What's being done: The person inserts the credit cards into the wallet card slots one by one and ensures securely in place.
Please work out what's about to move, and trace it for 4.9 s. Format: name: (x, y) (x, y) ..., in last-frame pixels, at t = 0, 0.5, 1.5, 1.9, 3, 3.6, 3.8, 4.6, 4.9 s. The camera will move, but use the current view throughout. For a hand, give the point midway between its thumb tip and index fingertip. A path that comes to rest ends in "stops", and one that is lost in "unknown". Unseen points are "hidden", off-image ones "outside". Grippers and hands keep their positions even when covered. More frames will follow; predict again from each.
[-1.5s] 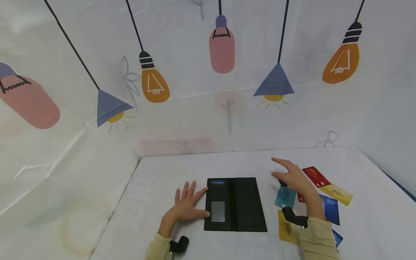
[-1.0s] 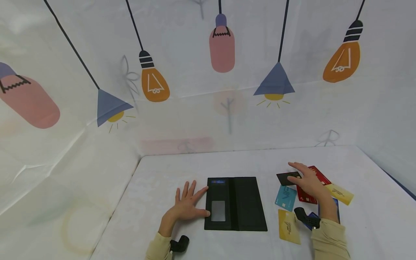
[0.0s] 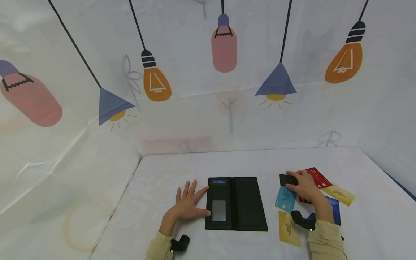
black credit card: (289, 180) (291, 178) (296, 171) (293, 170) (260, 168) (242, 169) (234, 172) (220, 179) (218, 181)
right hand: (290, 181) (292, 181) (302, 166) (300, 164) (266, 164) (246, 167) (238, 170) (224, 178) (222, 180)

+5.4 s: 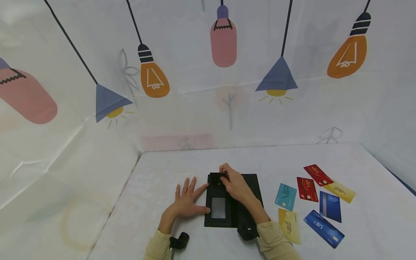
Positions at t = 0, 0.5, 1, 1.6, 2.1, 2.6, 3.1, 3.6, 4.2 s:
right hand: (221, 178) (220, 176) (221, 173) (222, 172) (223, 171) (223, 173) (222, 177) (222, 181) (220, 188)

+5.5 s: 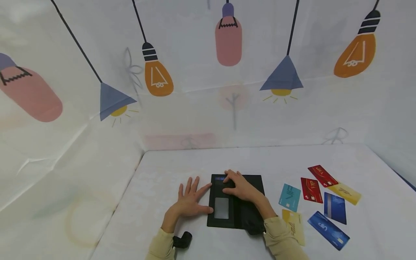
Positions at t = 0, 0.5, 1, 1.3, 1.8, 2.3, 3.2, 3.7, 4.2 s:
red VIP card: (323, 176) (323, 176) (323, 176) (323, 176) (320, 173) (320, 173) (319, 173) (315, 171) (301, 166)
right hand: (224, 189) (242, 175) (290, 164) (314, 167) (327, 175) (327, 177) (330, 174) (327, 166) (309, 159)

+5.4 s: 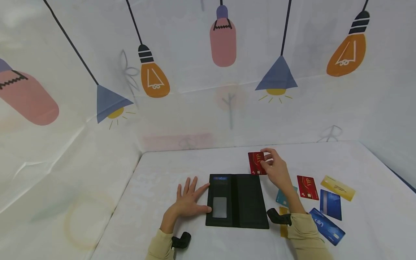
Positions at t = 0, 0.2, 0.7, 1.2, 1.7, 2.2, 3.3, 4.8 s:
red VIP card: (257, 163) (250, 165) (234, 169) (222, 177) stops
right hand: (264, 156) (257, 159) (240, 165) (227, 174) (225, 175) (225, 176) (226, 178) (225, 180)

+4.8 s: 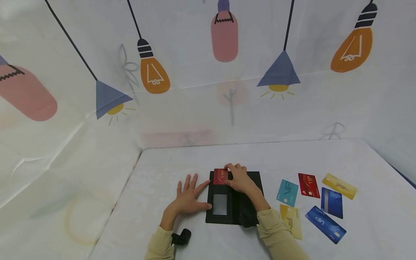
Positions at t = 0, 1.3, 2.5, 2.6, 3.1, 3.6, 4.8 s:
right hand: (226, 177) (225, 187) (245, 170) (250, 168) (283, 164) (312, 169) (310, 185)

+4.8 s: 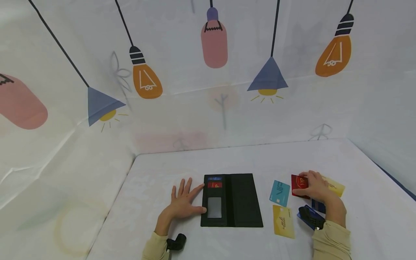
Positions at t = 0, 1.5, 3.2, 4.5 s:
red VIP card: (300, 185) (300, 179) (275, 166) (228, 170)
right hand: (301, 185) (303, 174) (279, 160) (229, 166)

